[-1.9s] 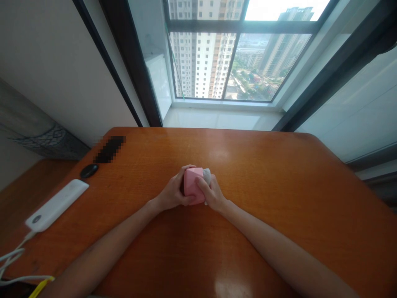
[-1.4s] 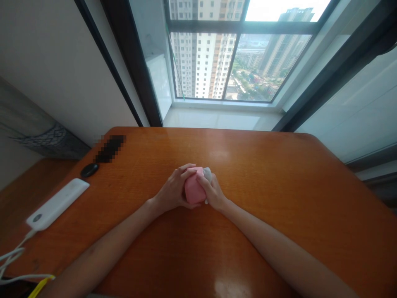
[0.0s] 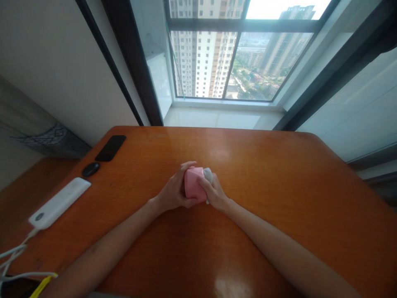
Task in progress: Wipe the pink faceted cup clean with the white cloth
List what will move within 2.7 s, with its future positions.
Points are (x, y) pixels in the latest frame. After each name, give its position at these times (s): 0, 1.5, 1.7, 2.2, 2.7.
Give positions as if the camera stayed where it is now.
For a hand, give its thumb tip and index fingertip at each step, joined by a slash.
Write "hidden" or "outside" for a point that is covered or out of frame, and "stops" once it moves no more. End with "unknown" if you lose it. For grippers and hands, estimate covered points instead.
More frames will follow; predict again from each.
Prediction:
left hand: (199, 206)/(194, 165) (200, 197)/(194, 167) (199, 203)/(193, 164) (199, 203)/(195, 168) (197, 205)/(197, 171)

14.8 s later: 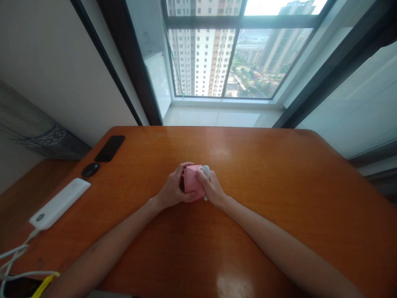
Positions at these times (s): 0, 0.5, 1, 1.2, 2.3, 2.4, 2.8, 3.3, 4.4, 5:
left hand: (198, 195)/(193, 165) (195, 203)/(195, 169) (198, 199)/(193, 164) (194, 204)/(194, 169) (199, 199)/(192, 165) (198, 194)/(192, 166) (195, 207)/(194, 168) (198, 198)/(192, 164) (194, 208)/(193, 167) (196, 205)/(191, 163)

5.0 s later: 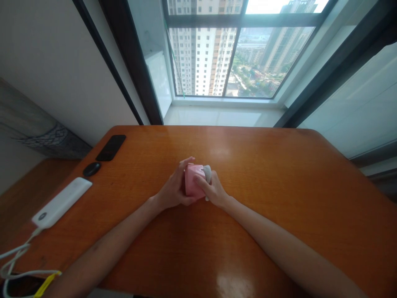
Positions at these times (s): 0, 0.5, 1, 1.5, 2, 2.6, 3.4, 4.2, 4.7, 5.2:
left hand: (197, 204)/(193, 162) (200, 197)/(195, 166) (197, 204)/(196, 168) (200, 203)/(194, 164) (203, 196)/(194, 165) (201, 200)/(197, 168) (199, 204)/(196, 168) (197, 209)/(195, 169) (197, 198)/(194, 166) (195, 202)/(196, 174)
right hand: (193, 175)/(198, 183) (192, 178)/(199, 185) (194, 173)/(201, 184) (195, 172)/(200, 182) (196, 173)/(201, 183) (195, 173)/(201, 184) (194, 173)/(199, 184) (194, 175)/(202, 187) (191, 184)/(200, 190) (191, 183)/(199, 189)

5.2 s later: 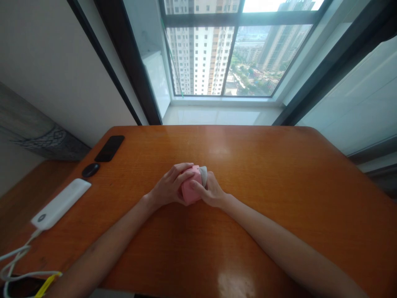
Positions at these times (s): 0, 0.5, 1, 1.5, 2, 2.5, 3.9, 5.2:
left hand: (194, 201)/(195, 173) (194, 200)/(191, 167) (193, 200)/(191, 167) (193, 199)/(191, 166) (193, 200)/(190, 166) (193, 200)/(189, 161) (194, 196)/(192, 166) (197, 205)/(190, 164)
right hand: (189, 182)/(198, 188) (184, 191)/(198, 193) (185, 190)/(199, 192) (186, 189)/(199, 192) (186, 189)/(199, 192) (186, 185)/(199, 190) (195, 168)/(199, 179) (195, 172)/(196, 181)

